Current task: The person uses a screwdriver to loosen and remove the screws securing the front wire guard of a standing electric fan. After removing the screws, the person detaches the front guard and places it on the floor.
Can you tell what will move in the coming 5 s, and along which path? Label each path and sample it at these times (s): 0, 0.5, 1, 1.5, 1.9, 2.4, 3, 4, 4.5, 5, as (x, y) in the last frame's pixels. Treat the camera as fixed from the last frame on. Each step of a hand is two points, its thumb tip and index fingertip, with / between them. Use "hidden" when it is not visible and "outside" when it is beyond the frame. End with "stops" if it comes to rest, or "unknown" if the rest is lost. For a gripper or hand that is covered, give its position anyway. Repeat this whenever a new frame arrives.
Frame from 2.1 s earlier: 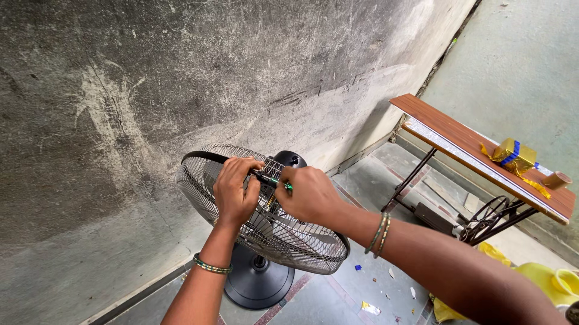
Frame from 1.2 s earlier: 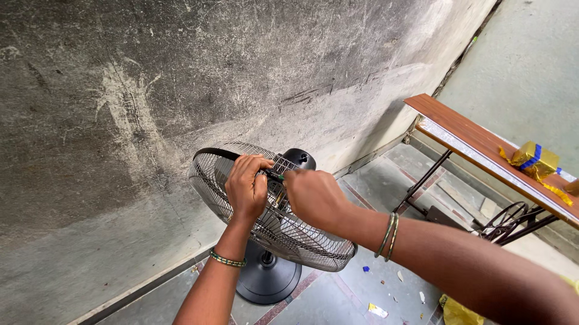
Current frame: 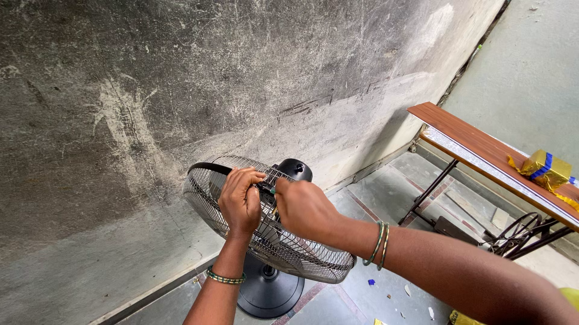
green-handled screwdriver: (271, 190) (275, 190) (302, 205) (317, 201) (318, 195) (315, 190) (324, 190) (320, 176) (320, 175) (326, 172)
black fan guard clamp ring: (271, 214) (271, 214) (271, 214) (281, 211) (281, 213) (280, 215) (284, 212) (292, 210) (291, 211) (301, 209)
round front wire fan guard: (260, 237) (260, 237) (260, 237) (271, 232) (271, 234) (271, 235) (277, 232) (291, 230) (291, 228) (217, 311)
black pedestal fan: (276, 209) (276, 209) (276, 209) (285, 204) (284, 206) (284, 208) (287, 206) (292, 206) stops
left hand: (251, 188)/(260, 180) (252, 184)/(260, 177) (259, 185)/(263, 173) (266, 228)/(270, 181) (266, 199)/(271, 177) (264, 186)/(265, 174) (273, 186)/(274, 165) (301, 190)/(292, 165) (302, 188)/(291, 168) (305, 180)/(296, 172)
right hand: (281, 202)/(286, 201) (280, 192)/(283, 194) (295, 200)/(300, 199) (313, 201)/(315, 197) (317, 199)/(314, 197) (307, 193)/(316, 194) (304, 201)/(323, 183) (306, 195)/(315, 179) (309, 192)/(312, 173) (314, 183)/(329, 184)

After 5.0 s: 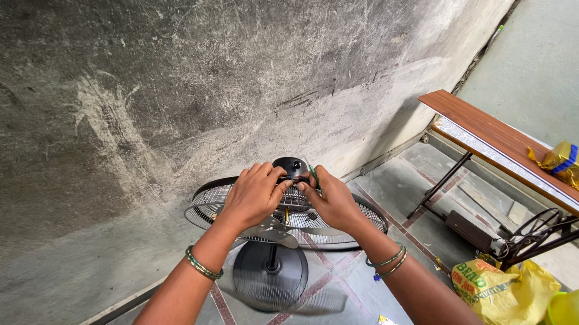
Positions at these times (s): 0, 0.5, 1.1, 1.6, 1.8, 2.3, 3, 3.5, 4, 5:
green-handled screwdriver: (314, 175) (323, 172) (336, 170) (343, 168) (342, 166) (339, 163) (338, 172) (341, 175) (342, 187) (202, 261)
black fan guard clamp ring: (289, 215) (293, 215) (291, 210) (280, 217) (276, 217) (274, 211) (249, 208) (240, 194) (224, 205) (221, 254)
left hand: (290, 185)/(282, 176) (292, 182)/(282, 174) (288, 176)/(281, 171) (278, 173)/(277, 169) (274, 172)/(275, 171) (260, 163)/(267, 157) (250, 143)/(254, 137) (244, 130)/(250, 126) (207, 147)/(213, 144) (174, 210)/(177, 205)
right hand: (301, 187)/(318, 188) (308, 183)/(324, 183) (320, 174)/(334, 179) (331, 169)/(338, 176) (331, 170)/(337, 174) (330, 170)/(332, 171) (326, 178)/(326, 179) (330, 180)/(329, 179) (334, 178)/(332, 181) (213, 267)/(201, 262)

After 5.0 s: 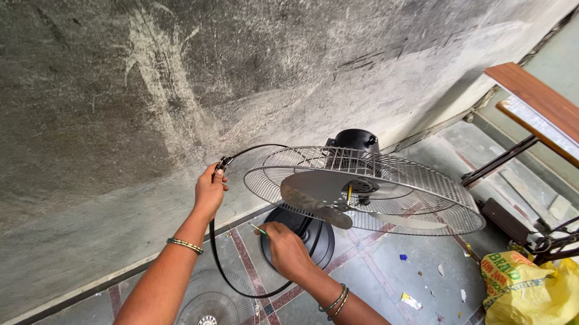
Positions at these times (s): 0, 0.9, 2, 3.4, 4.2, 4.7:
green-handled screwdriver: (261, 231) (264, 240) (268, 271) (309, 283) (335, 261) (358, 269)
black fan guard clamp ring: (267, 221) (254, 220) (272, 237) (294, 235) (295, 232) (315, 199)
left hand: (222, 171)/(224, 165) (209, 201)/(213, 197) (241, 237)/(232, 230) (265, 272)/(258, 258) (267, 266)/(265, 257) (264, 270)/(264, 263)
right hand: (273, 239)/(261, 232) (265, 244)/(260, 241) (267, 273)/(263, 273) (299, 279)/(308, 289) (324, 262)/(326, 256) (345, 263)/(347, 259)

